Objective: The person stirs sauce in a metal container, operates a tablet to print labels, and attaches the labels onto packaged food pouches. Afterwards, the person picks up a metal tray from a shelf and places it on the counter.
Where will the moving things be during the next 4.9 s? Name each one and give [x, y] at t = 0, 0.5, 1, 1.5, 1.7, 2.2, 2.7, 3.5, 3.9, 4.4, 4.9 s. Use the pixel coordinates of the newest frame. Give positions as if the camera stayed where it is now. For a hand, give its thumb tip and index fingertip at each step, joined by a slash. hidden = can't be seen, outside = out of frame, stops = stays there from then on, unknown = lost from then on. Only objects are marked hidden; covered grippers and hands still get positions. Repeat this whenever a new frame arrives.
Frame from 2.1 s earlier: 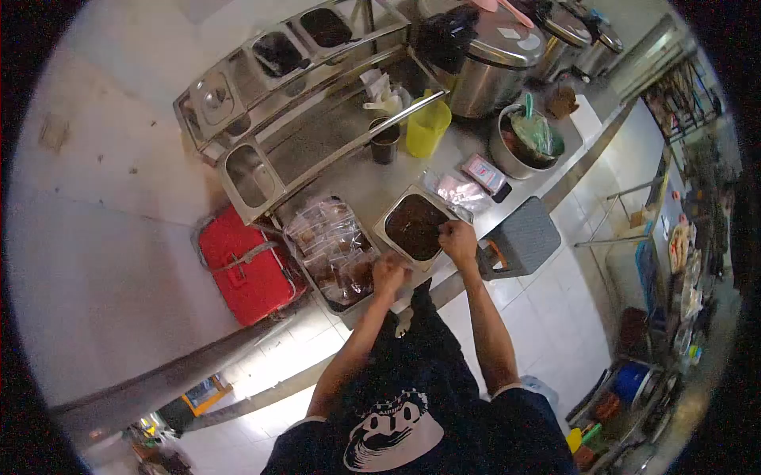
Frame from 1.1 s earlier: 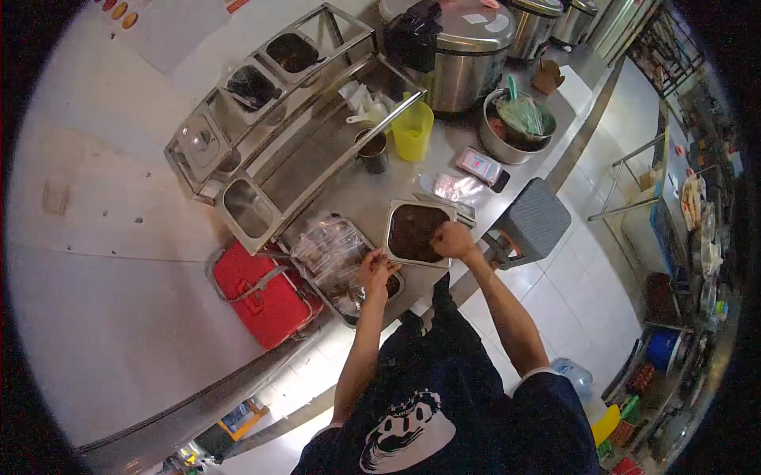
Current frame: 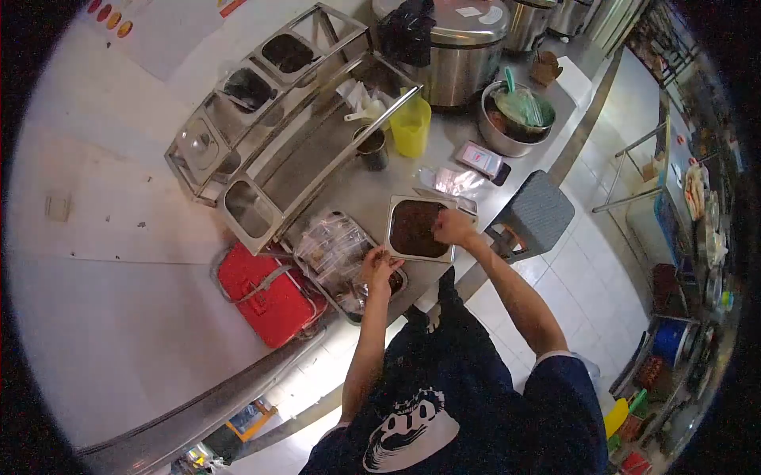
left hand: [388, 252]/[385, 246] [387, 253]/[384, 247] [387, 253]/[384, 246] [387, 253]/[386, 246] [386, 253]/[384, 246] [397, 263]/[393, 259] [412, 270]/[407, 267] [413, 273]/[408, 268] [413, 271]/[408, 268] [426, 271]/[422, 269] [411, 261]/[411, 258]
right hand: [437, 228]/[439, 224] [436, 225]/[438, 225] [438, 233]/[442, 235] [449, 228]/[451, 227] [448, 233]/[448, 230] [448, 238]/[452, 237] [448, 236]/[454, 236] [445, 238]/[447, 238] stops

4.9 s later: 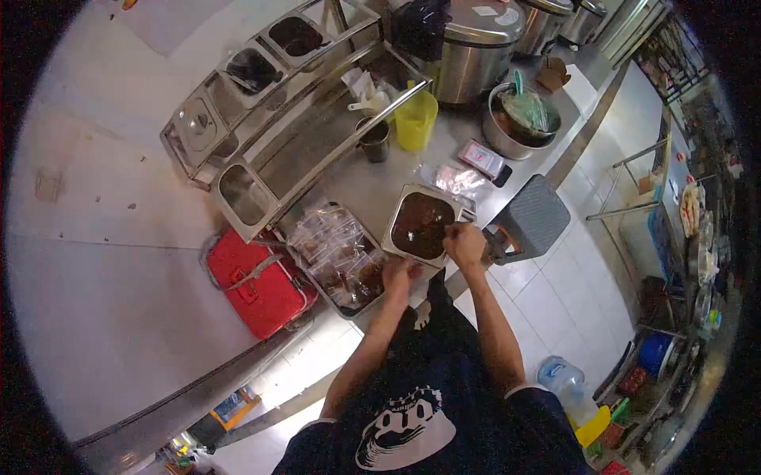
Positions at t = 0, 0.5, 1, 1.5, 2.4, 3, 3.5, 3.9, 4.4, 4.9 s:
metal stirring spoon: [439, 236] [444, 235] [443, 232] [438, 217] [441, 223] [445, 215] [449, 220] [447, 234] [440, 236] [440, 233]
left hand: [407, 257]/[407, 254] [390, 255]/[390, 253] [392, 256]/[392, 255] [391, 257]/[391, 255] [393, 256]/[392, 255] [391, 255]/[392, 255] [390, 256]/[390, 255] [394, 259]/[395, 259] [413, 266]/[414, 267] [415, 267]/[419, 265]
right hand: [443, 241]/[447, 238] [447, 236]/[451, 235] [448, 235]/[450, 232] [445, 227]/[445, 223] [449, 222]/[450, 220] [449, 224]/[450, 220] [451, 224]/[455, 223] [453, 240]/[453, 238] [454, 235]/[456, 234] [448, 235]/[448, 232]

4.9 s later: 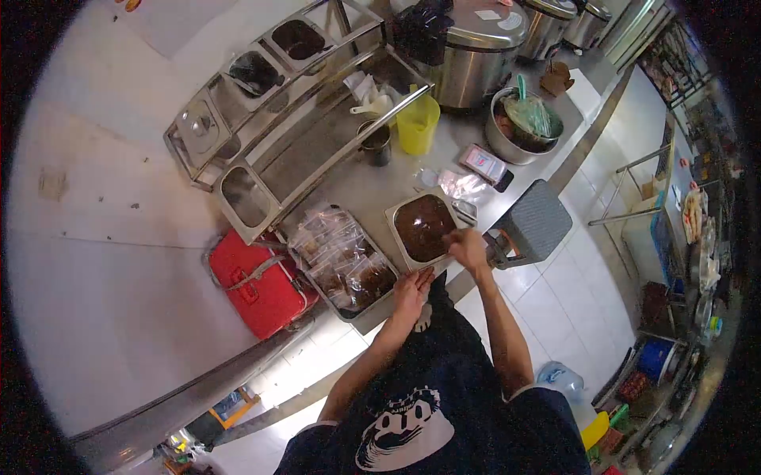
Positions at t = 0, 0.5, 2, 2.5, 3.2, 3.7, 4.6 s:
left hand: [415, 271]/[418, 270] [414, 272]/[417, 269] [415, 272]/[418, 270] [438, 271]/[443, 270] [382, 237]/[384, 231] [382, 239]/[383, 233] [400, 265]/[400, 262]

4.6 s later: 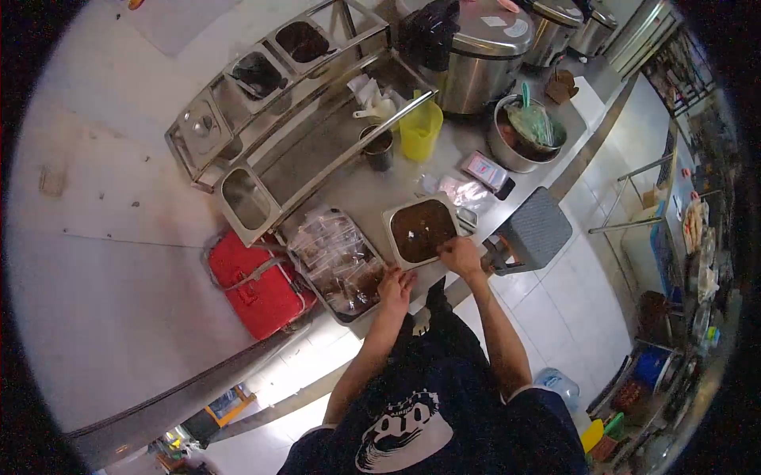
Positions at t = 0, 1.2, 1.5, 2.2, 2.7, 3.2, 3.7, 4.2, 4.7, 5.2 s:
metal stirring spoon: [435, 249] [446, 243] [446, 245] [450, 239] [449, 240] [449, 243] [439, 246] [437, 246] [441, 244] [444, 243]
left hand: [398, 271]/[399, 267] [407, 273]/[404, 269] stops
right hand: [442, 247]/[447, 246] [452, 240]/[454, 239] [454, 247]/[458, 247] [458, 239]/[465, 241] [456, 243]/[461, 244] [452, 245]/[458, 249] [442, 241]/[450, 243] [439, 246]/[447, 247] stops

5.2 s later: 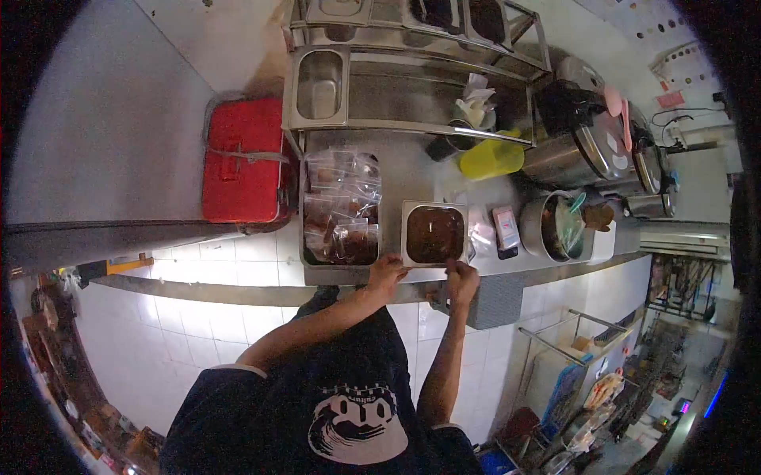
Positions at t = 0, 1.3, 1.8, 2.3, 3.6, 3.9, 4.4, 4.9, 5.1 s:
left hand: [402, 262]/[400, 257] [211, 370]/[208, 363] [230, 449]/[232, 446] [201, 445]/[202, 441] outside outside outside outside outside
right hand: [444, 261]/[447, 268] [235, 343]/[230, 334] [168, 376]/[170, 374] [127, 389]/[127, 388] outside outside stops

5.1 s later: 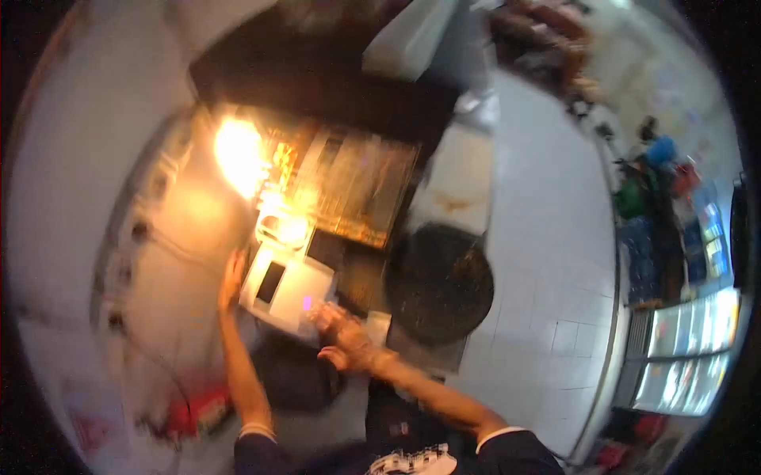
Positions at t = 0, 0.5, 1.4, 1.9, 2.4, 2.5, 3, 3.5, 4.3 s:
left hand: [245, 258]/[243, 255] [525, 314]/[519, 305] [582, 108]/[579, 107] [545, 90]/[541, 90] [503, 65]/[502, 66] [497, 40]/[495, 42] [483, 32]/[480, 35] [554, 98]/[554, 98] [482, 37]/[482, 41]
right hand: [328, 352]/[319, 315] [600, 308]/[606, 297] [606, 190]/[601, 194] [570, 82]/[567, 84] [534, 43]/[533, 45] [526, 41]/[525, 42] [488, 19]/[486, 20] [498, 43]/[497, 45] [493, 22]/[492, 22]

